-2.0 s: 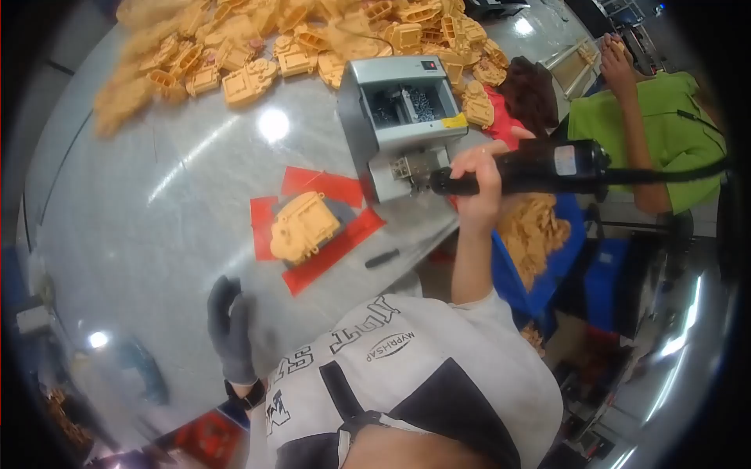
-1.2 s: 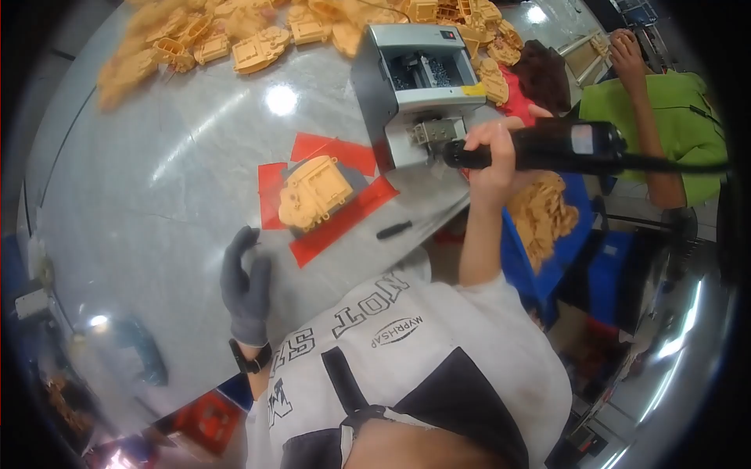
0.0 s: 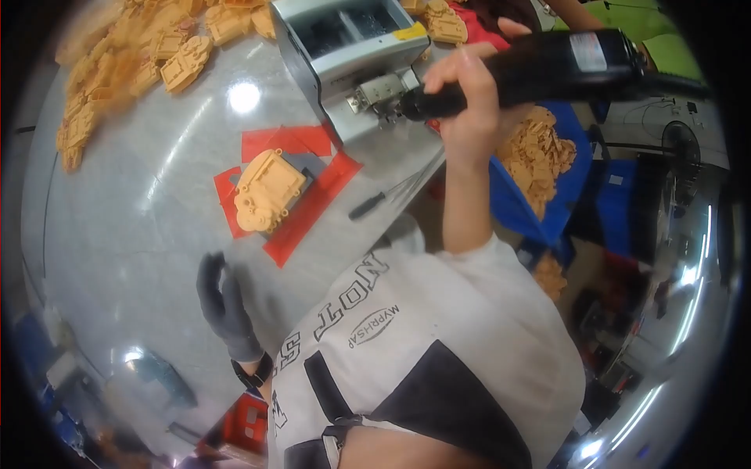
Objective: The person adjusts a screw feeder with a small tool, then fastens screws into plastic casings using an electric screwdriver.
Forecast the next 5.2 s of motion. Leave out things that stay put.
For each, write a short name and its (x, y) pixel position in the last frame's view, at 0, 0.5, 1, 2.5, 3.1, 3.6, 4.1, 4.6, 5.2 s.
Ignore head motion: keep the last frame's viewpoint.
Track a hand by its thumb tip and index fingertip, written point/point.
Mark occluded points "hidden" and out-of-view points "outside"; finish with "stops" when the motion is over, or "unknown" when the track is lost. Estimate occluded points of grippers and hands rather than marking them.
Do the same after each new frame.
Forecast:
black electric screwdriver: (522, 74) (161, 301) (172, 155) stops
small black-handled screwdriver: (378, 198) (378, 198) (378, 198) (407, 186) (406, 157) (394, 135) (389, 134) stops
left hand: (228, 282)/(211, 259) (162, 341)/(151, 315) (163, 394)/(159, 380) (157, 362)/(151, 355) (165, 353)/(155, 348) (168, 349)/(160, 342) (169, 344)/(162, 337) (171, 342)/(165, 336) (173, 338)/(168, 331)
right hand: (462, 55)/(492, 18) (275, 267)/(272, 221) (415, 191)/(410, 175) (397, 171)/(392, 159) (413, 158)/(398, 134) (400, 139)/(388, 140) (393, 138)/(384, 138) stops

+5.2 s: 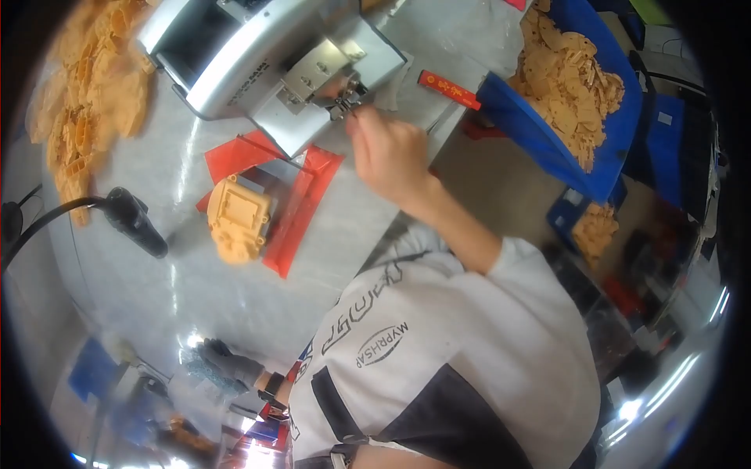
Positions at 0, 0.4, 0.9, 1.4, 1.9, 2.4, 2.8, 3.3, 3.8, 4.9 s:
small black-handled screwdriver: (353, 114) (355, 119) (282, 228) (285, 218) stops
thin metal tweezers: (434, 124) (434, 124) (434, 124) (401, 139) (391, 135) (366, 126) (359, 123) (352, 126) (372, 130) (358, 152)
left hand: (205, 350)/(201, 342) (204, 348)/(199, 342) (202, 351)/(197, 346) (202, 354)/(197, 349) (201, 367)/(196, 359) (200, 365)/(194, 358) (201, 362)/(197, 354) (201, 360)/(195, 351) (201, 355)/(196, 347) (208, 374)/(201, 364)
right hand: (353, 123)/(354, 123) (367, 134)/(367, 137) (302, 204)/(315, 195) (403, 153)/(417, 151) (401, 149)/(405, 143) (385, 152)/(390, 141) (366, 141)/(376, 134) (352, 130)/(366, 132) (374, 145)/(390, 146) (158, 267)/(158, 171)

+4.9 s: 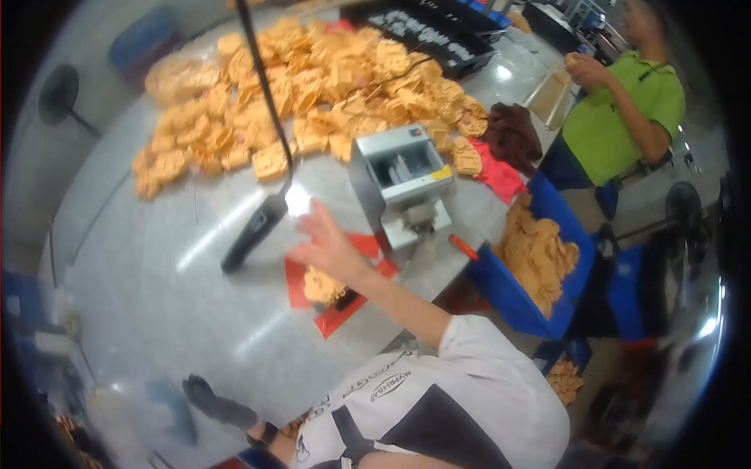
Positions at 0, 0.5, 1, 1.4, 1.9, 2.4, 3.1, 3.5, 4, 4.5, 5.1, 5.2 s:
black electric screwdriver: (255, 232) (274, 222) (499, 204) (473, 196) (480, 199) (472, 203) (470, 201) (478, 209) (474, 197) (465, 198) (459, 182) (460, 186)
right hand: (293, 254)/(312, 211) (255, 230)/(255, 207) (477, 192)/(497, 167) (441, 189)/(458, 170) (453, 190)/(471, 171) (439, 203)/(455, 182) (446, 191)/(465, 172) (457, 195)/(476, 178) (446, 189)/(461, 178) (435, 192)/(449, 177) (433, 183)/(441, 170) (435, 187)/(443, 181)

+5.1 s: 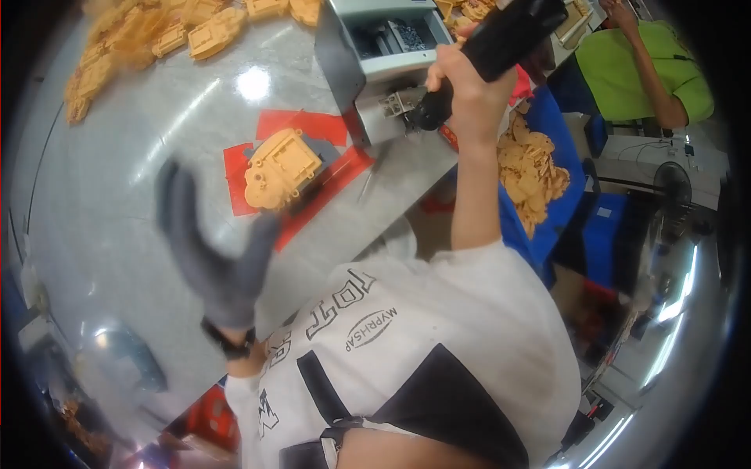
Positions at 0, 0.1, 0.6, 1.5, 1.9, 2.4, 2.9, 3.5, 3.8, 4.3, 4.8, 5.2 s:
black electric screwdriver: (487, 56) (488, 60) (505, 86) (532, 118) (529, 132) (548, 146) (528, 122) (514, 106) (537, 132) (509, 149) (498, 172) (496, 177)
small silver screw: hidden hidden hidden hidden hidden hidden hidden hidden hidden (397, 200) (379, 268) (381, 276)
left hand: (259, 215)/(186, 176) (382, 155)/(388, 76) (429, 122)/(422, 66) (428, 126)/(423, 70) (425, 127)/(425, 68) (426, 151)/(416, 78) (423, 123)/(430, 74) (417, 117)/(425, 72) (425, 125)/(431, 71) (409, 205)/(398, 167) (395, 256)/(381, 228) (406, 281)/(377, 236)
right hand: (443, 50)/(457, 34) (447, 54)/(461, 49) (469, 70)/(478, 73) (495, 95)/(515, 86) (518, 108)/(530, 103) (542, 122)/(556, 110) (490, 103)/(516, 80) (481, 107)/(520, 76) (518, 105)/(539, 86) (574, 130)/(557, 90) (576, 149)/(556, 90) (579, 151)/(556, 88)

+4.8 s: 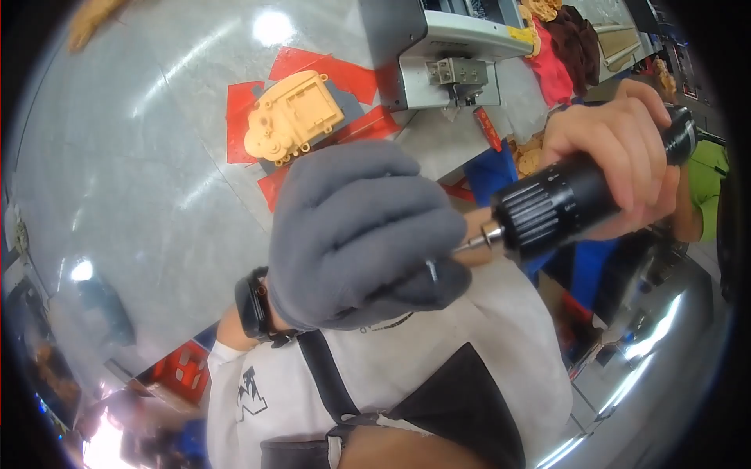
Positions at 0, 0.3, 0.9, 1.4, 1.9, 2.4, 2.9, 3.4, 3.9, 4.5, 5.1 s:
black electric screwdriver: (587, 190) (585, 195) (605, 229) (595, 244) (598, 278) (574, 272) (412, 151) (391, 121) (369, 121) (486, 128) (570, 172)
small silver screw: (432, 271) (433, 281) hidden hidden (443, 299) (361, 318) hidden hidden hidden hidden hidden
left hand: (451, 256)/(449, 221) (458, 290)/(442, 230) (438, 317)/(434, 246) (436, 276)/(444, 233) (450, 293)/(470, 259) (393, 312)/(409, 268) (293, 185)/(224, 135) (296, 162)/(249, 122) (295, 156)/(247, 119) (297, 153)/(252, 114) (307, 147)/(263, 107)
right hand: (674, 202)/(664, 131) (678, 206)/(667, 131) (699, 237)/(692, 162) (682, 271)/(689, 201) (677, 277)/(683, 259) (677, 323)/(700, 232) (391, 135)/outside (324, 113)/(402, 14) (296, 119)/(344, 43) (523, 112)/(529, 47) (607, 173)/(624, 134)

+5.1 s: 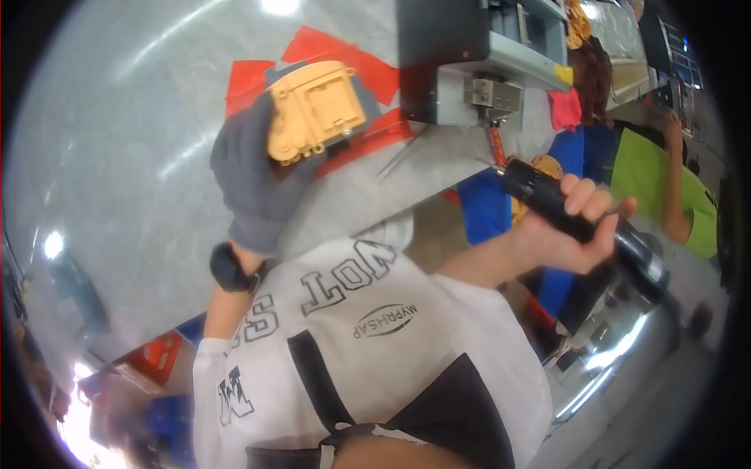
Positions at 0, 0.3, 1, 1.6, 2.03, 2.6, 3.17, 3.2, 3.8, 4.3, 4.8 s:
black electric screwdriver: (581, 219) (599, 215) (579, 207) (578, 211) (569, 188) (542, 209) (496, 186) (495, 185) (473, 151) (525, 172) (581, 250)
left hand: (317, 148)/(277, 97) (315, 151)/(273, 100) (310, 153)/(273, 100) (317, 151)/(276, 100) (314, 151)/(271, 97) (318, 150)/(277, 95) (321, 149)/(277, 95) (321, 149)/(277, 94) (314, 154)/(275, 102) (314, 169)/(266, 112) (392, 292)/(370, 251)
right hand: (615, 229)/(638, 197) (622, 212)/(648, 190) (611, 216)/(640, 182) (629, 264)/(648, 173) (624, 285)/(577, 86) (639, 302)/(612, 125) (606, 331)/(577, 66) (606, 328)/(574, 61) (610, 322)/(475, 61) (652, 283)/(634, 83) (670, 282)/(705, 205)

